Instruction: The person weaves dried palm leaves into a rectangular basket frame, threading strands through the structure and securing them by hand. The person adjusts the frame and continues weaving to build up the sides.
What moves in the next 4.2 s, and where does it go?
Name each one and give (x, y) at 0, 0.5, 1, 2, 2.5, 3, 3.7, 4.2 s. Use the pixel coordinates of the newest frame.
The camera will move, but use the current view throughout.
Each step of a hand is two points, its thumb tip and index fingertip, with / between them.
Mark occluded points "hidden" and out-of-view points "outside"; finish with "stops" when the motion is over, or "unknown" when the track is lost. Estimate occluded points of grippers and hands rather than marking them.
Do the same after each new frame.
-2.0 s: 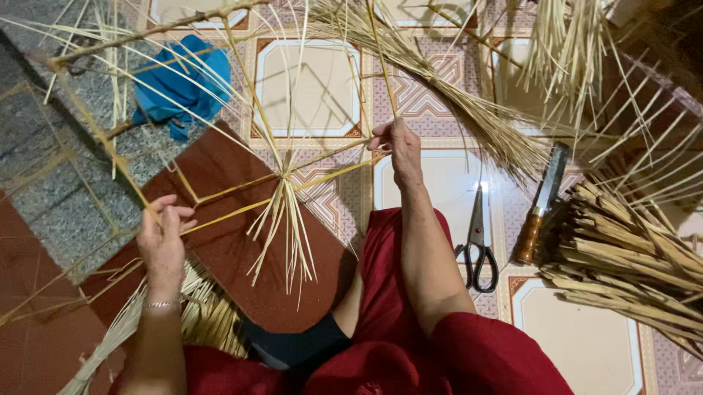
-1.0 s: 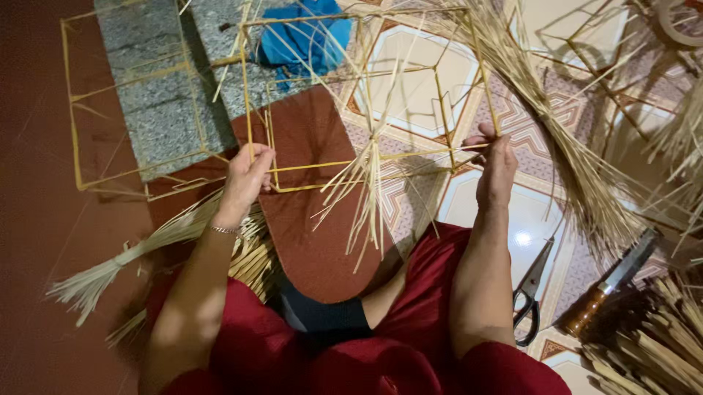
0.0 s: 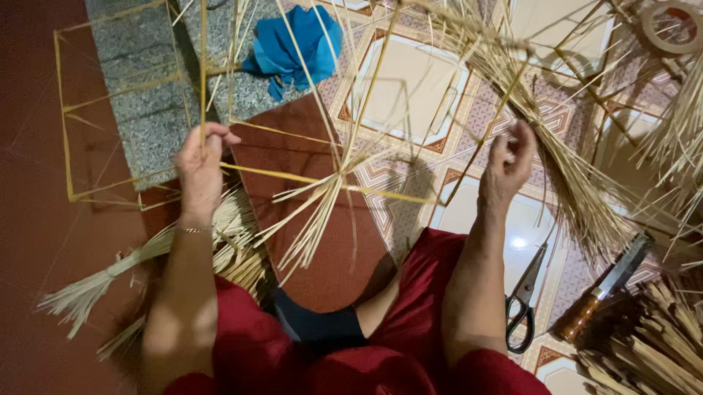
yellow wire basket frame with tied palm strands: (351, 82) (356, 92) (358, 112) (308, 75) (320, 71) (325, 80) stops
left hand: (218, 135)/(228, 130) (217, 125)/(225, 116) (127, 89)/(100, 70) (340, 146)/(342, 139) (363, 164)/(357, 172) (358, 177)/(362, 186) (252, 104)/(264, 110) (261, 89)/(271, 93)
right hand: (498, 136)/(516, 120) (530, 101)/(521, 104) (546, 93)/(527, 129) (429, 108)/(411, 138) (436, 134)/(415, 151) (436, 145)/(415, 161) (440, 141)/(422, 158) (436, 142)/(421, 160)

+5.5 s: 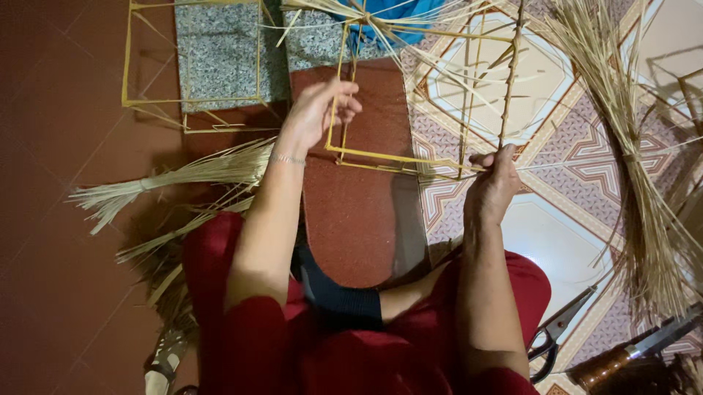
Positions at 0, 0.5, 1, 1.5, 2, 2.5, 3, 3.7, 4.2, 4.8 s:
yellow wire basket frame with tied palm strands: (423, 60) (428, 70) (428, 67) (429, 70) (426, 67) (413, 53) (427, 41) (416, 39) stops
left hand: (340, 81)/(353, 91) (352, 125)/(341, 108) (400, 160)/(393, 173) (397, 155)/(402, 160) (414, 154)/(404, 158) (419, 58)/(410, 52) (408, 75)/(408, 74) (405, 94)/(402, 95) (406, 117)/(396, 118) (404, 149)/(399, 150)
right hand: (515, 149)/(492, 164) (521, 150)/(499, 161) (518, 151)/(495, 163) (519, 152)/(492, 166) (533, 154)/(491, 152) (482, 154)/(483, 142) (489, 140)/(487, 141) (477, 143)/(484, 131) (519, 99)/(500, 93) (638, 146)/(656, 149)

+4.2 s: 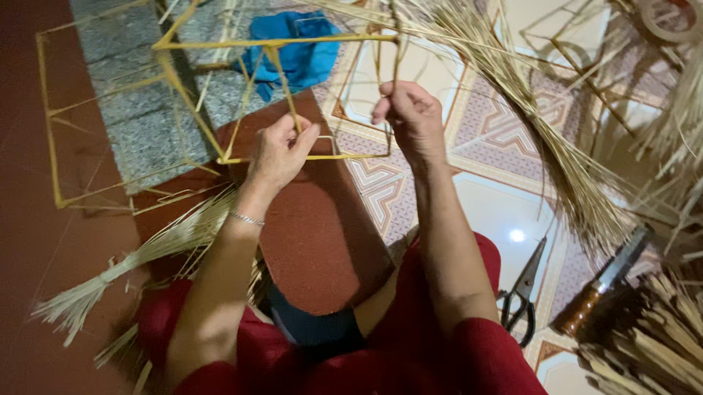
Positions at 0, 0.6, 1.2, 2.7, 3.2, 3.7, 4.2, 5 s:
yellow wire basket frame with tied palm strands: (291, 60) (303, 59) (299, 77) (300, 70) (290, 74) (293, 69) (297, 70) (320, 75)
wire basket frame with wrapped rim and loose strands: (621, 71) (621, 71) (656, 51) hidden (655, 24) outside outside (348, 19)
roll of yellow tape: (670, 16) (670, 16) (670, 16) hidden outside hidden hidden (295, 14)
bundle of dried palm strips: (679, 137) (679, 137) (679, 137) hidden outside outside outside (402, 22)
left hand: (313, 129)/(306, 132) (329, 157)/(326, 159) (341, 183)/(339, 182) (330, 185)/(318, 162) (313, 183)/(306, 164) (291, 190)/(286, 175) (277, 198)/(279, 189) (258, 177)/(248, 156)
right hand: (399, 84)/(384, 83) (520, 94)/(535, 91) (661, 94)/outside unknown

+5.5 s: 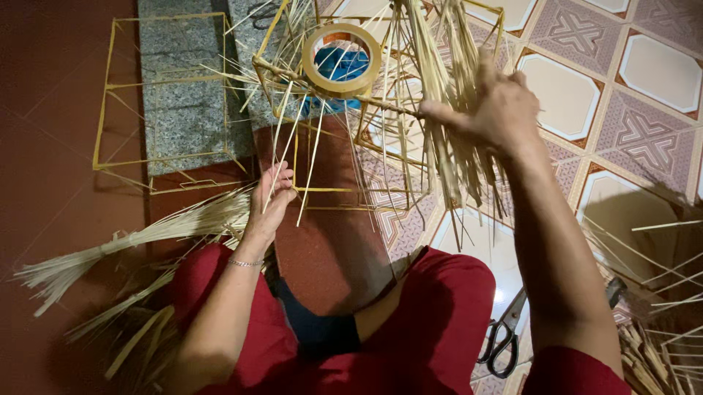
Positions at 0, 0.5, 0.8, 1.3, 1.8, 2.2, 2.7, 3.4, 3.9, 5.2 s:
yellow wire basket frame with tied palm strands: (357, 110) (362, 113) (357, 109) (353, 111) (351, 109) (358, 105) (372, 121) (371, 87) (362, 60) (353, 68)
wire basket frame with wrapped rim and loose strands: (379, 66) (383, 70) (371, 74) (361, 66) (360, 74) (370, 68) (398, 73) (395, 45) (413, 21) outside
roll of yellow tape: (342, 59) (346, 58) (332, 52) (303, 49) (299, 52) (317, 46) (348, 45) (352, 28) hidden hidden
bundle of dried palm strips: (450, 71) (502, 74) (624, 119) (587, 202) (561, 193) (562, 200) stops
left hand: (294, 195)/(287, 164) (296, 192)/(288, 166) (294, 184)/(287, 164) (301, 172)/(297, 162) (293, 171)/(294, 165) (295, 163)/(299, 155) (309, 195)/(315, 183) (310, 143)/(315, 138) (286, 72)/(273, 51) unknown
right hand: (436, 107)/(491, 54) (504, 91)/(511, 63) (629, 123)/(668, 90) (572, 229)/(588, 215) (539, 216)/(568, 207) (434, 177)/(439, 156) (464, 181)/(476, 159) (443, 160)/(453, 138) (396, 130)/(410, 103) (424, 13)/(418, 26)

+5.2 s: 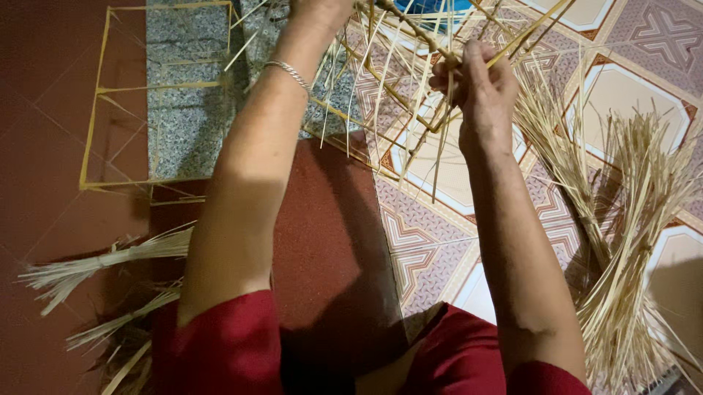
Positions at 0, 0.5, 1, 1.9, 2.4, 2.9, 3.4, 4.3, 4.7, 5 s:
yellow wire basket frame with tied palm strands: (390, 77) (390, 77) (390, 77) (390, 77) (374, 98) (356, 13) (370, 162) stops
wire basket frame with wrapped rim and loose strands: (445, 33) (405, 43) (399, 79) (399, 79) (426, 61) (409, 2) (384, 22) hidden hidden hidden
bare yellow wire basket frame: (163, 97) (163, 97) (163, 97) (140, 131) (120, 105) (105, 100) (123, 126) (319, 227) (359, 184) (351, 212)
roll of yellow tape: hidden (170, 75) (312, 219) (470, 220) (491, 231) stops
right hand: (474, 45)/(464, 58) (479, 42)/(472, 40) (528, 129)/(510, 134) (477, 226)/(486, 217) (396, 195)/(411, 173) (386, 110)/(396, 111) (369, 118)/(383, 101) (461, 222)/(459, 208) (475, 246)/(485, 253) (433, 282)/(434, 276)

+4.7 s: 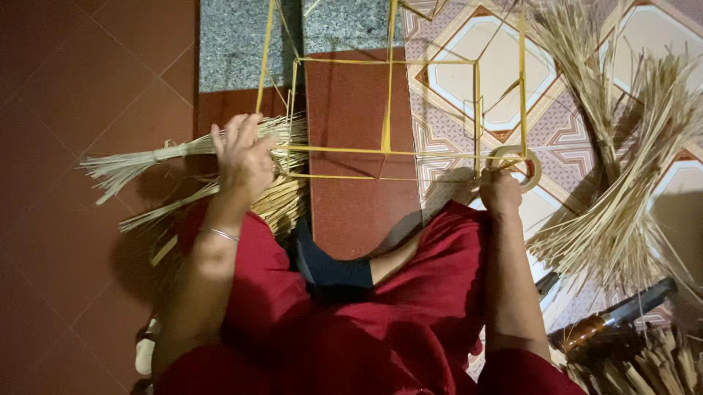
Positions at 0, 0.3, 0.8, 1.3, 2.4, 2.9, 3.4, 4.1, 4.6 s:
bare yellow wire basket frame: (390, 77) (391, 75) (388, 75) (382, 75) (383, 79) (385, 76) (389, 75) (394, 69) (399, 64)
left hand: (263, 152)/(272, 138) (360, 161)/(361, 154) (370, 164)/(372, 157) (383, 151)/(376, 158) (382, 119)/(383, 126) (379, 70)/(382, 79) (379, 22)/(392, 23) (385, 27)/(387, 30) (383, 14)/(384, 30)
right hand: (486, 168)/(494, 177) (447, 181)/(448, 180) (402, 166)/(396, 162) (399, 170)/(393, 172) (381, 172)/(376, 171) (376, 172)/(370, 177) (377, 175)/(374, 179) (380, 173)/(376, 175) (382, 173)/(379, 178)

